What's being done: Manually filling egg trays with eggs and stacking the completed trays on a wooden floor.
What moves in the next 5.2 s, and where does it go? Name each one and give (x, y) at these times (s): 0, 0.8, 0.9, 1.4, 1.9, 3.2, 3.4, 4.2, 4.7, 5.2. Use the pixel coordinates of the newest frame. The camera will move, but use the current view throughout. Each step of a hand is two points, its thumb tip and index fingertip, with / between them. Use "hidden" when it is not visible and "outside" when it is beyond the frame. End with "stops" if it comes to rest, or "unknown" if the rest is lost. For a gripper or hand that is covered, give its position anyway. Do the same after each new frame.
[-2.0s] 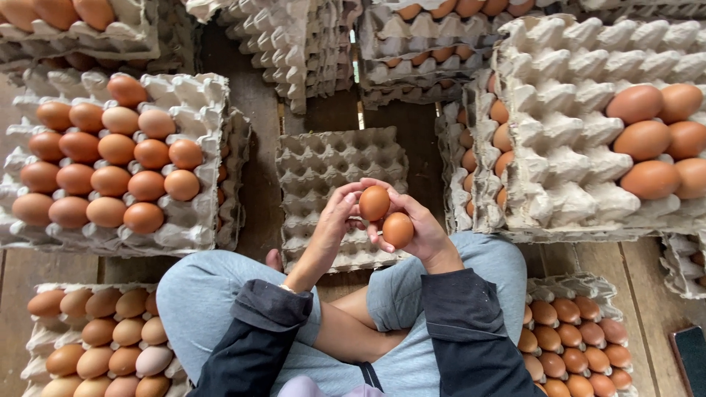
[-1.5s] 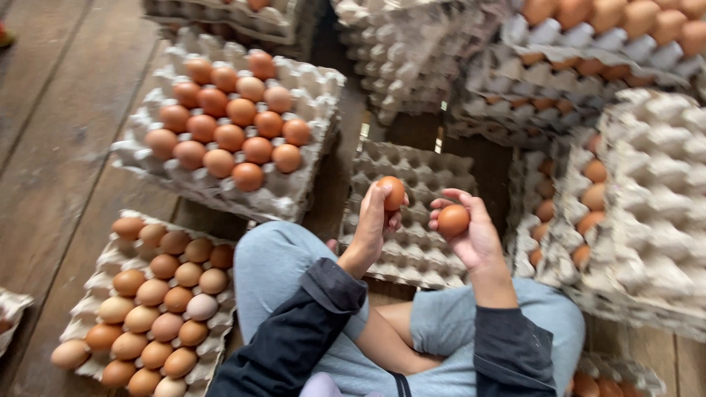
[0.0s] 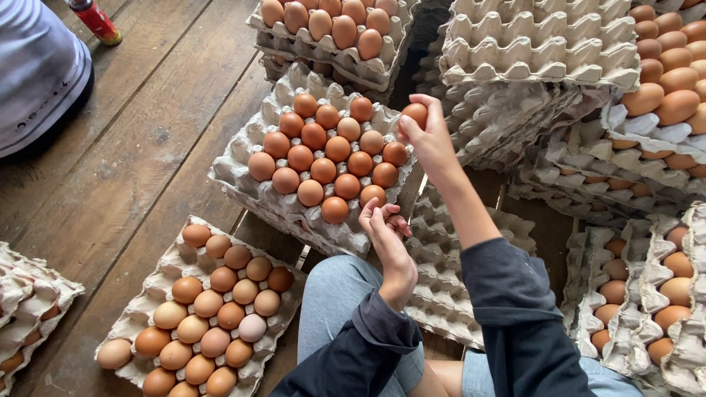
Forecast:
brown egg: (373, 197) (375, 214) stops
brown egg: (414, 117) (387, 138) stops
empty cardboard egg tray: (463, 270) (463, 270) (463, 270) (461, 276) (479, 273) outside (568, 8) (558, 46) stops
left hand: (375, 208)/(377, 200) (432, 222)/(433, 215) (454, 236)/(457, 230) (446, 253)/(432, 238) (439, 247)/(415, 236) (409, 215)/(422, 215) (411, 217)/(424, 216) (476, 268)/(470, 250) (498, 295)/(488, 267) (323, 202)/(314, 188)
right hand: (400, 116)/(409, 96) (464, 178)/(452, 165) (486, 220)/(476, 209) (492, 285)/(527, 285) (526, 283)/(545, 265) (542, 60)/(583, 73) (531, 64)/(572, 74) (571, 286)/(555, 264) (629, 308)/(608, 282) (484, 242)/(464, 218)

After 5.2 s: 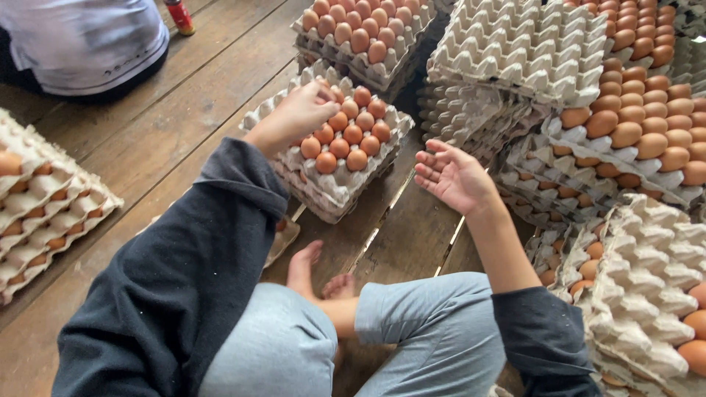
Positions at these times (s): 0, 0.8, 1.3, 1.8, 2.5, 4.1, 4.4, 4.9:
full tray stack of tan-brown eggs: (362, 24) (362, 24) (362, 24) (368, 33) (370, 35) (374, 84) (390, 98) (409, 118)
left hand: (335, 106)/(331, 102) (291, 46)/(289, 61) (279, 67)/(280, 92) (290, 67)/(294, 93) (339, 22)/(336, 47) (297, 128)/(299, 146) (310, 98)/(319, 121) (316, 103)/(330, 131)
right hand: (441, 156)/(430, 142) (414, 69)/(422, 76) (405, 73)/(412, 87) (405, 64)/(411, 83) (416, 52)/(414, 77) (435, 105)/(431, 111) (469, 124)/(456, 128) (495, 149)/(477, 152)

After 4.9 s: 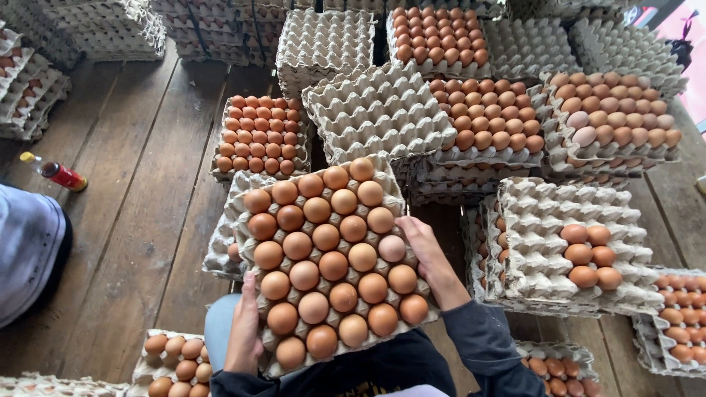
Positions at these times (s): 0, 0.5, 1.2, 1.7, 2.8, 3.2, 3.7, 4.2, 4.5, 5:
full tray stack of tan-brown eggs: (329, 262) (372, 238) (450, 258) (418, 263) (392, 262) (390, 259) (396, 256) (405, 246) stops
left hand: (248, 276)/(269, 274) (297, 229)/(312, 230) (380, 233)/(388, 237) (371, 243)/(357, 252) (358, 250)/(352, 260) (347, 248)/(346, 262) (347, 253)/(355, 266) (332, 257)/(338, 261) (327, 268)/(327, 267) (326, 277)/(322, 276)
right hand: (401, 220)/(390, 224) (452, 227)/(438, 228) (528, 259)/(513, 259) (472, 254)/(467, 262) (434, 258)/(431, 265) (434, 251)/(437, 266) (444, 248)/(441, 255) (437, 253)/(449, 254) (427, 253)/(445, 249) (424, 273)/(439, 257)

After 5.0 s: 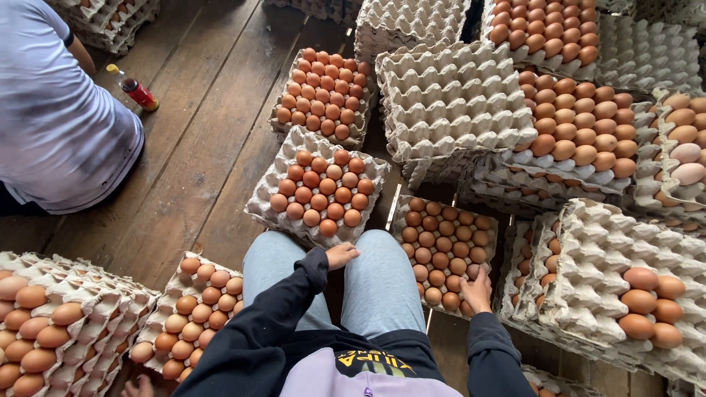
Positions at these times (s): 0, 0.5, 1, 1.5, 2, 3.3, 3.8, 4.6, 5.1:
full tray stack of reddish-brown eggs: (323, 94) (323, 94) (323, 94) (323, 94) (323, 94) (323, 94) (323, 94) (319, 109) (319, 109)
left hand: (361, 253)/(357, 250) (340, 252)/(340, 255) (354, 245)/(349, 245) (352, 243)/(347, 242) (332, 242)/(333, 242) (269, 149)/(273, 154) (276, 143)/(274, 142) (288, 109)/(284, 118) (286, 105)/(284, 109)
right hand: (461, 275)/(481, 264) (424, 302)/(422, 306) (421, 288)/(419, 294) (426, 287)/(420, 291) (443, 281)/(448, 288) (350, 138)/(354, 132) (350, 131)/(358, 129) (356, 108)/(368, 123) (357, 114)/(369, 124)

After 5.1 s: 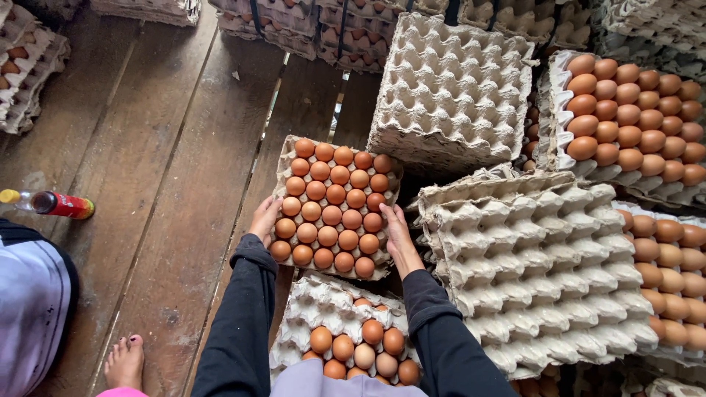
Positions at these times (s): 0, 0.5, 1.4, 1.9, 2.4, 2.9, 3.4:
full tray stack of reddish-brown eggs: (331, 207) (322, 216) outside outside outside outside outside
left hand: (281, 197)/(277, 194) (253, 210)/(243, 204) outside outside (548, 369)/(502, 348) (573, 353)/(541, 336) (588, 336)/(541, 316)
right hand: (383, 203)/(394, 203) (385, 206)/(399, 195) outside outside outside outside outside

